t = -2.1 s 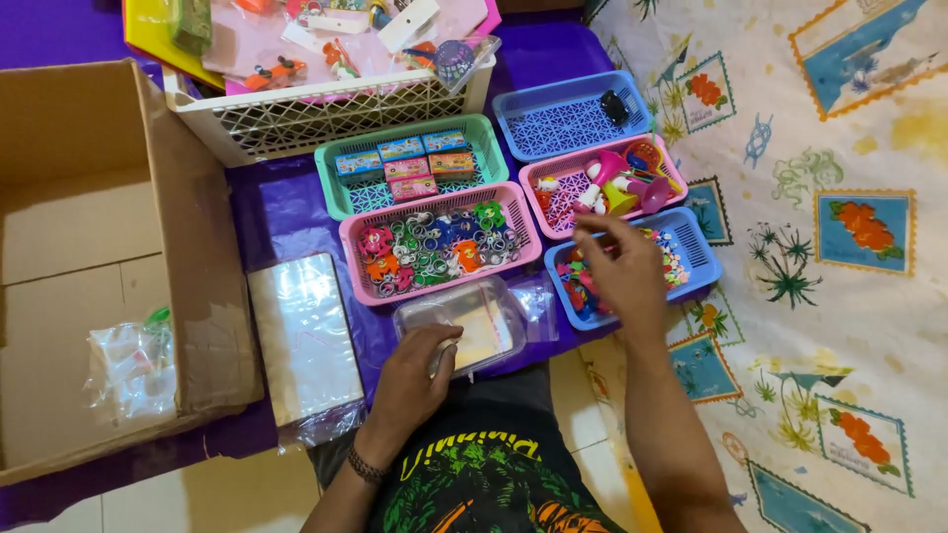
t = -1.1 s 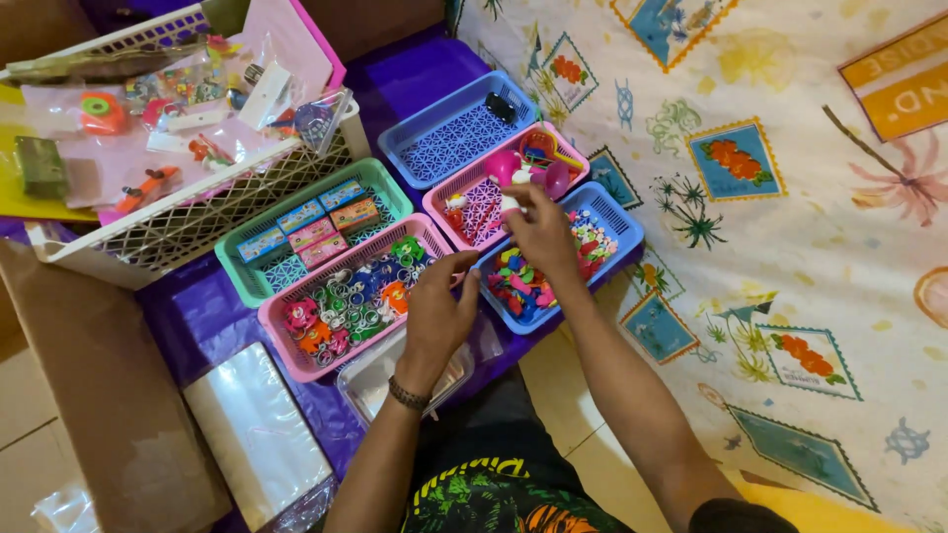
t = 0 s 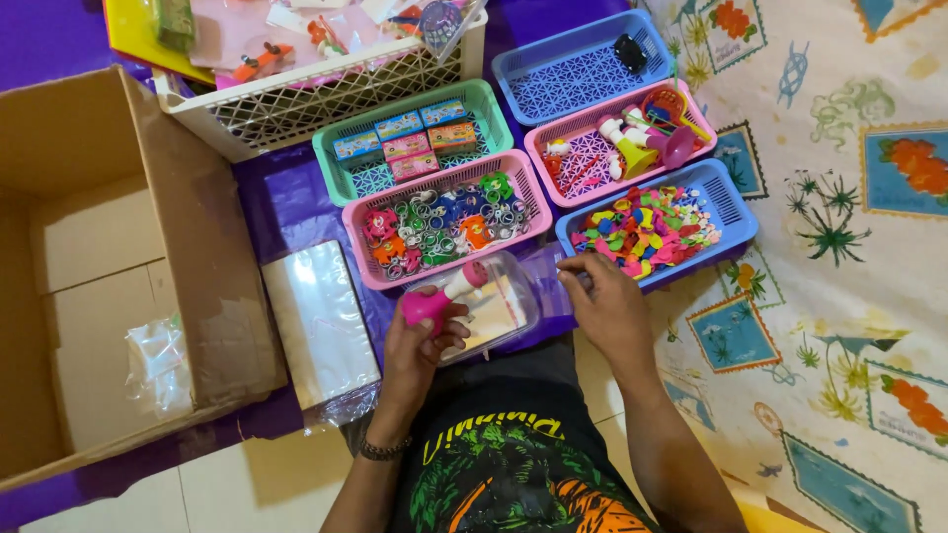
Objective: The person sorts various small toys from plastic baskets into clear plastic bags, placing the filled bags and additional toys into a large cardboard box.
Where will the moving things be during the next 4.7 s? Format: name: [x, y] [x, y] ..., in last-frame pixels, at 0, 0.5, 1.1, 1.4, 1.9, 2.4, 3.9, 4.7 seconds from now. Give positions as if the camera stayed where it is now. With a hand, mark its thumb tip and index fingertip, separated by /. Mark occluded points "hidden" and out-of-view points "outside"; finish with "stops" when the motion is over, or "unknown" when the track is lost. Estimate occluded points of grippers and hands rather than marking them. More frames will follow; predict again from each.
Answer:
pink and white toy horn: [443, 296] [442, 312] [439, 296] [443, 300] [447, 306] [443, 307] [490, 362] [505, 346]
clear plastic bag: hidden hidden hidden hidden hidden [308, 317] [422, 362] [442, 318]
left hand: [429, 319]/[431, 290] [454, 377]/[413, 320] [345, 419]/[332, 399] [341, 415]/[336, 390] [343, 387]/[338, 388] [329, 386]/[327, 378] [366, 403]/[372, 402] [312, 343]/[359, 297]
right hand: [563, 275]/[559, 266] [448, 277]/[443, 271] [463, 283]/[458, 253] [467, 284]/[459, 256] [468, 289]/[458, 261] [462, 288]/[458, 261] [491, 320]/[448, 312] [474, 314]/[482, 305]

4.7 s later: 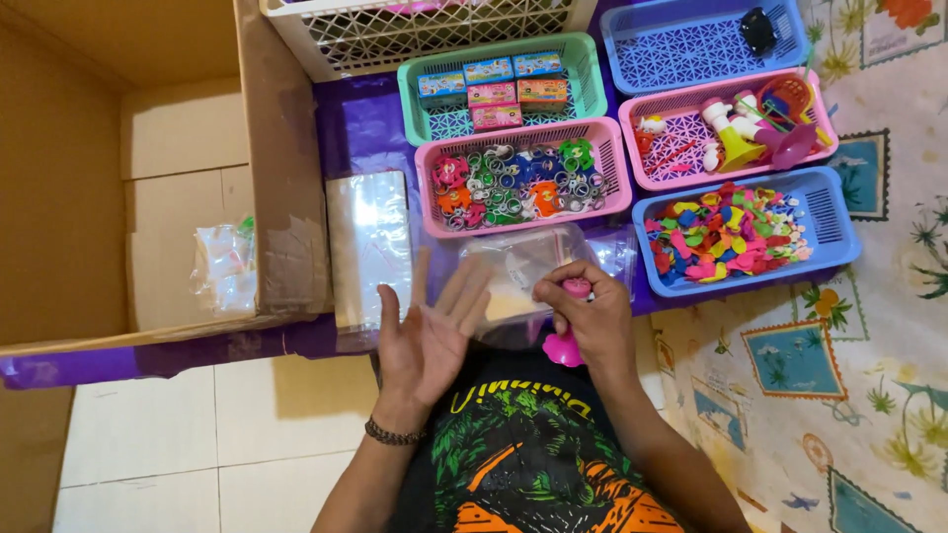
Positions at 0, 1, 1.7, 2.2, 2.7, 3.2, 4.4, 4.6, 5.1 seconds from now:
pink and white toy horn: [567, 326] [556, 336] [580, 330] [554, 334] [564, 340] [600, 317] [539, 278] [532, 278] [492, 293]
clear plastic bag: [504, 284] [493, 291] [486, 302] [492, 305] [491, 283] [491, 282] [494, 277] [492, 275] [492, 287]
left hand: [377, 282]/[426, 246] [434, 282]/[444, 276] [406, 283]/[424, 289] [433, 281]/[445, 285] [444, 286]/[464, 257] [424, 279]/[443, 263] [451, 290]/[452, 262] [455, 290]/[449, 259] [488, 302]/[441, 247]
right hand: [538, 286]/[547, 279] [523, 302]/[533, 300] [540, 298]/[544, 279] [515, 359]/[503, 314] [532, 383]/[513, 316] [627, 314]/[606, 277] [583, 297]/[594, 261] [571, 295]/[584, 266] [527, 318]/[542, 289]

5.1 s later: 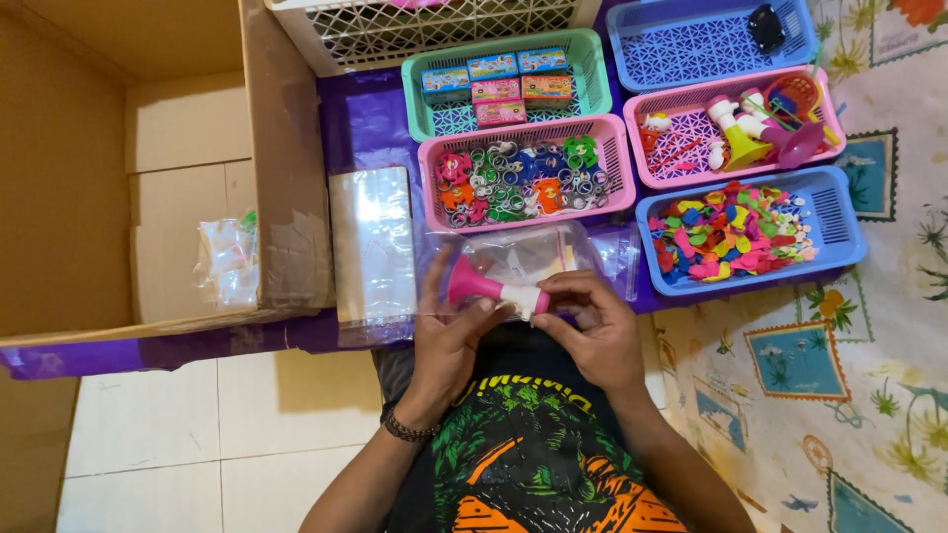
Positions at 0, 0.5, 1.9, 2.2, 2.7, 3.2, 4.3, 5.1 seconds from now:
pink and white toy horn: [496, 290] [495, 288] [489, 288] [486, 288] [484, 299] [483, 297] [457, 292] [508, 330]
clear plastic bag: [496, 284] [498, 283] [501, 290] [498, 293] [503, 300] [499, 300] [484, 285] [520, 316]
left hand: [491, 299]/[445, 243] [470, 298]/[431, 253] [493, 297]/[460, 251] [507, 314]/[469, 267] [514, 305]/[511, 285] [488, 300]/[470, 257] [461, 281]/[446, 259] [490, 307]/[485, 299]
right hand: [530, 316]/[546, 287] [531, 320]/[542, 294] [536, 309]/[555, 284] [541, 305]/[558, 278] [523, 330]/[528, 276] [533, 301]/[544, 290] [526, 301]/[544, 258] [595, 306]/[614, 216]

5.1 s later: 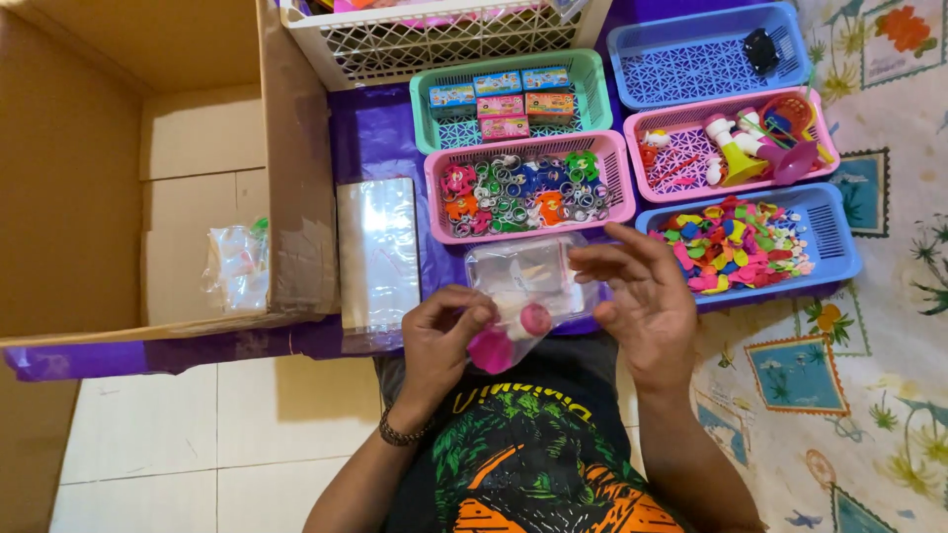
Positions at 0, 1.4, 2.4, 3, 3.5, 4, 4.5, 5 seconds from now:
pink and white toy horn: [510, 335] [496, 337] [514, 332] [516, 332] [515, 331] [520, 343] [496, 321] [306, 213]
clear plastic bag: [521, 321] [499, 326] [514, 323] [516, 324] [515, 325] [518, 342] [496, 320] [298, 210]
left hand: [493, 312]/[488, 305] [448, 286]/[462, 287] [470, 287]/[485, 285] [484, 295]/[486, 275] [476, 293]/[479, 277] [469, 300]/[483, 297] [481, 309]/[458, 299] [412, 353]/[418, 333]
right hand: [595, 309]/[613, 224] [528, 302]/[530, 292] [555, 276]/[546, 276] [546, 280]/[544, 278] [545, 297]/[547, 284] [556, 291]/[550, 308] [507, 310]/[519, 246] [310, 208]/[301, 150]

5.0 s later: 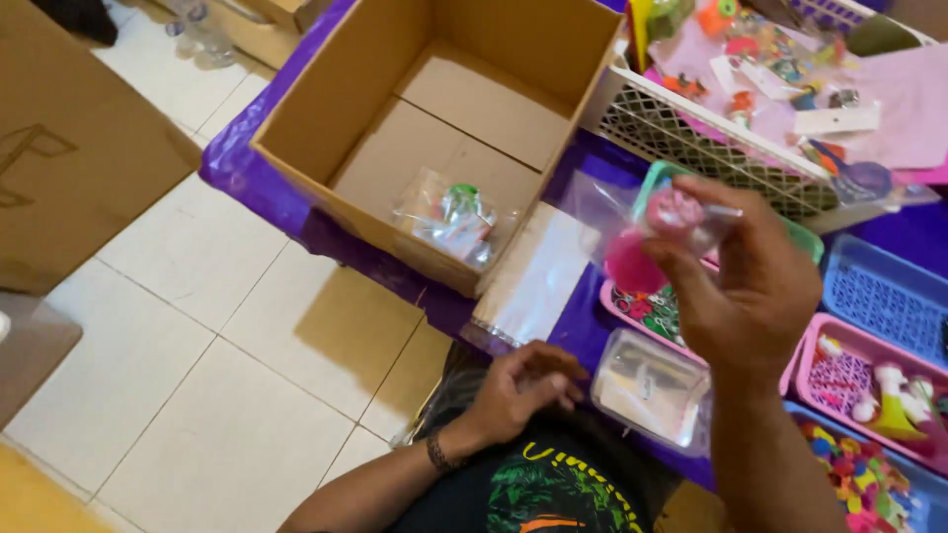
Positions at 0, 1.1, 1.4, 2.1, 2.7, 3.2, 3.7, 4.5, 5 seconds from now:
pink and white toy horn: [652, 240] [429, 176] [429, 185] [429, 211] stops
clear plastic bag: [646, 234] [435, 184] [409, 200] [429, 211] stops
clear plastic bag: hidden hidden hidden hidden hidden hidden hidden [531, 289] [509, 362]
left hand: [567, 382]/[573, 365] [414, 232]/[410, 212] [411, 228]/[415, 215] [513, 412]/[514, 408] [501, 356]/[504, 331] [502, 351]/[510, 325] [494, 344]/[492, 344] [498, 355]/[492, 357] [462, 380]/[454, 383]
right hand: [647, 235]/[682, 191] [399, 232]/[380, 214] [423, 219]/[418, 221] [612, 446]/[600, 436] [516, 351]/[507, 332] [522, 340]/[519, 339] [531, 340]/[525, 340] [527, 352]/[510, 336] [538, 358]/[508, 330]

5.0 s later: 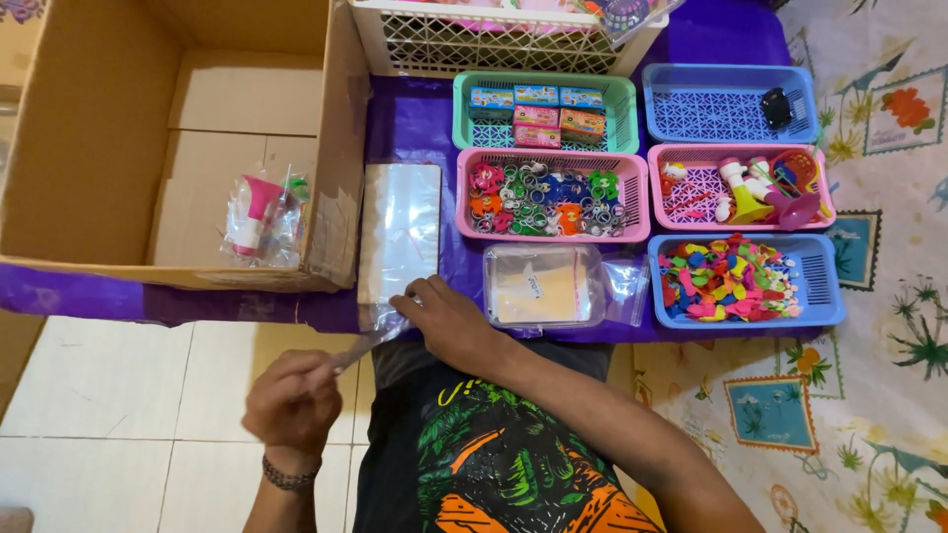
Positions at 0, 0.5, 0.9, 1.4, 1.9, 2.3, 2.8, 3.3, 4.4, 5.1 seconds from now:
clear plastic bag: [373, 335] [436, 306] [488, 307] [504, 305] [502, 307] [511, 311] [512, 330] [492, 304] [490, 302] [528, 257]
left hand: [327, 371]/[321, 377] [389, 280]/[378, 303] [422, 277]/[413, 278] [472, 296]/[459, 268] [441, 281]/[444, 306] [462, 293]/[456, 308] [482, 302]/[468, 302] [412, 297]/[442, 257] [429, 293]/[449, 254] [489, 235]/[509, 197]
right hand: [437, 316]/[396, 302] [560, 262]/[488, 278] [537, 309]/[539, 305] [569, 286]/[570, 304] [559, 296]/[555, 295] [582, 296]/[580, 286] [557, 326]/[553, 316] [564, 406]/[534, 312] [534, 382]/[519, 304] [595, 306]/[591, 244]

